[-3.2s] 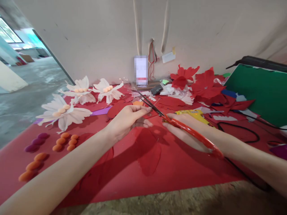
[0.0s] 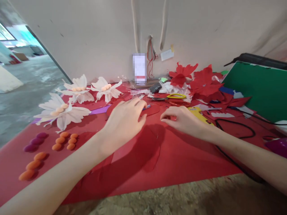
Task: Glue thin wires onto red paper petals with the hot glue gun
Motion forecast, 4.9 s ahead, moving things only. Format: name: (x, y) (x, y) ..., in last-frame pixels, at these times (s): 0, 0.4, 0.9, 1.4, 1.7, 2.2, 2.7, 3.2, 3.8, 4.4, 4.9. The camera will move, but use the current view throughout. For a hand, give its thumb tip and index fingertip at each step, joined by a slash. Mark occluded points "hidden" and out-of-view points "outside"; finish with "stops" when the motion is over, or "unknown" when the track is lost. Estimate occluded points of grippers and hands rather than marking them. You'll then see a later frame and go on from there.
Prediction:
thin silver wire: (155, 119) (158, 126) (157, 133) (158, 133) (158, 137) (164, 138) (160, 150) (160, 152) stops
red paper petal: (148, 148) (148, 148) (148, 148) (148, 150) (148, 154) (155, 146) (153, 149) stops
left hand: (143, 117)/(145, 116) (141, 133)/(148, 133) (140, 134)/(149, 127) (140, 134)/(143, 138) (150, 139)/(150, 147) (144, 153)/(146, 158) (141, 155)/(145, 160) stops
right hand: (164, 119)/(161, 123) (170, 132)/(162, 131) (167, 139)/(158, 138) (168, 141)/(160, 139) (168, 141)/(159, 142) (174, 146)/(166, 148) (164, 155)/(156, 144) (169, 135)/(161, 130) (168, 144)/(161, 130) (165, 169)/(152, 136) (162, 169)/(151, 138)

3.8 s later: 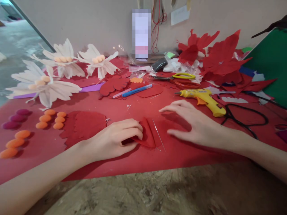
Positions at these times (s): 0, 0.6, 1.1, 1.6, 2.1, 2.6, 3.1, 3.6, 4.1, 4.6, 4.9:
thin silver wire: (159, 136) (159, 135) (157, 136) (156, 135) (153, 136) stops
right hand: (169, 128)/(162, 113) (163, 153)/(152, 118) (160, 153)/(150, 120) (159, 152)/(150, 117) (157, 152)/(149, 117) (159, 153)/(149, 117) (157, 153)/(147, 117) (155, 154)/(147, 115) (155, 153)/(147, 115) (155, 155)/(146, 116) (157, 152)/(148, 114)

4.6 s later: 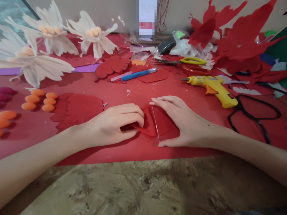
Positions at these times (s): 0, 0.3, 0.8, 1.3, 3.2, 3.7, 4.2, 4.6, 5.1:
thin silver wire: (155, 124) (156, 124) (156, 132) stops
red paper petal: (152, 122) (153, 122) (152, 134) (153, 134) stops
yellow hot glue gun: (212, 87) (212, 87) (212, 87) (212, 87) (212, 85) (220, 77) (231, 66) (209, 87) (194, 104)
left hand: (137, 126)/(141, 131) (137, 125)/(140, 130) (152, 150)/(147, 131) (157, 155)/(158, 112) (156, 153)/(156, 116) (155, 151)/(156, 122) (155, 151)/(157, 122) (156, 154)/(155, 116) (159, 156)/(153, 128)
right hand: (156, 144)/(148, 102) (159, 141)/(151, 99) (178, 140)/(160, 139) (174, 140)/(156, 135) (216, 93)/(219, 91) unknown

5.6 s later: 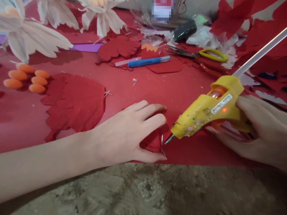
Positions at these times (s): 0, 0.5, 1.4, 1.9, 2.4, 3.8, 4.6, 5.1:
yellow hot glue gun: (215, 106) (214, 107) (220, 101) (219, 102) (221, 95) (233, 85) (222, 104) (217, 105)
right hand: (208, 122)/(220, 108) (209, 125)/(216, 109) (213, 120)/(219, 111) (212, 122)/(217, 107) (210, 114)/(218, 104) (213, 108)/(228, 90) (208, 130)/(219, 108) (205, 128)/(217, 107)

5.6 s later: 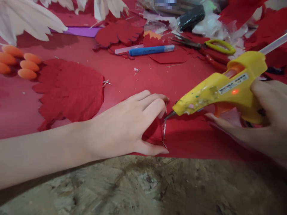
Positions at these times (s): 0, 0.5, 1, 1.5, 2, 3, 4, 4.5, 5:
thin silver wire: (165, 125) (164, 125) (165, 125) (165, 125) (165, 125) (166, 123) (173, 143) stops
red paper petal: (162, 128) (162, 128) (162, 128) (162, 128) (162, 128) (162, 128) (162, 128) (175, 120) (175, 125)
yellow hot glue gun: (227, 87) (229, 85) (231, 83) (226, 80) (224, 79) (222, 83) (244, 72) stops
left hand: (167, 152)/(158, 126) (167, 153)/(157, 126) (167, 153)/(157, 125) (167, 154)/(158, 127) (168, 153)/(160, 123) (165, 151)/(161, 120) (141, 69)/(154, 66) (142, 166)/(181, 135) (153, 180)/(174, 127)
right hand: (209, 112)/(227, 95) (210, 111)/(229, 99) (208, 109)/(228, 92) (209, 102)/(230, 87) (206, 103)/(228, 83) (213, 105)/(238, 76) (249, 77)/(247, 70) (221, 127)/(196, 132) (233, 141)/(206, 137)

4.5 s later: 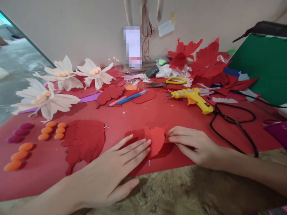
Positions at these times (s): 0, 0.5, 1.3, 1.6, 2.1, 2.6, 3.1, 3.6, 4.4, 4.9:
thin silver wire: (149, 160) (149, 160) (149, 160) (149, 160) (155, 161) (154, 156) (153, 152) (152, 148) hidden hidden
red paper petal: (155, 142) (156, 146) (154, 144) (154, 144) (156, 149) (153, 146) (148, 137) (147, 134) stops
left hand: (136, 183)/(155, 152) (144, 191)/(154, 147) (145, 147)/(150, 126) (148, 161)/(153, 132) (147, 187)/(160, 156) (152, 170)/(153, 136) (162, 151)/(160, 126) (147, 132)/(146, 116) (147, 162)/(153, 144) unknown
right hand: (177, 141)/(167, 147) (183, 149)/(168, 150) (176, 151)/(162, 152) (175, 150)/(162, 151) (176, 146)/(164, 148) (175, 139)/(166, 143) (175, 140)/(165, 144) (176, 141)/(165, 145) (146, 66)/(147, 65) unknown

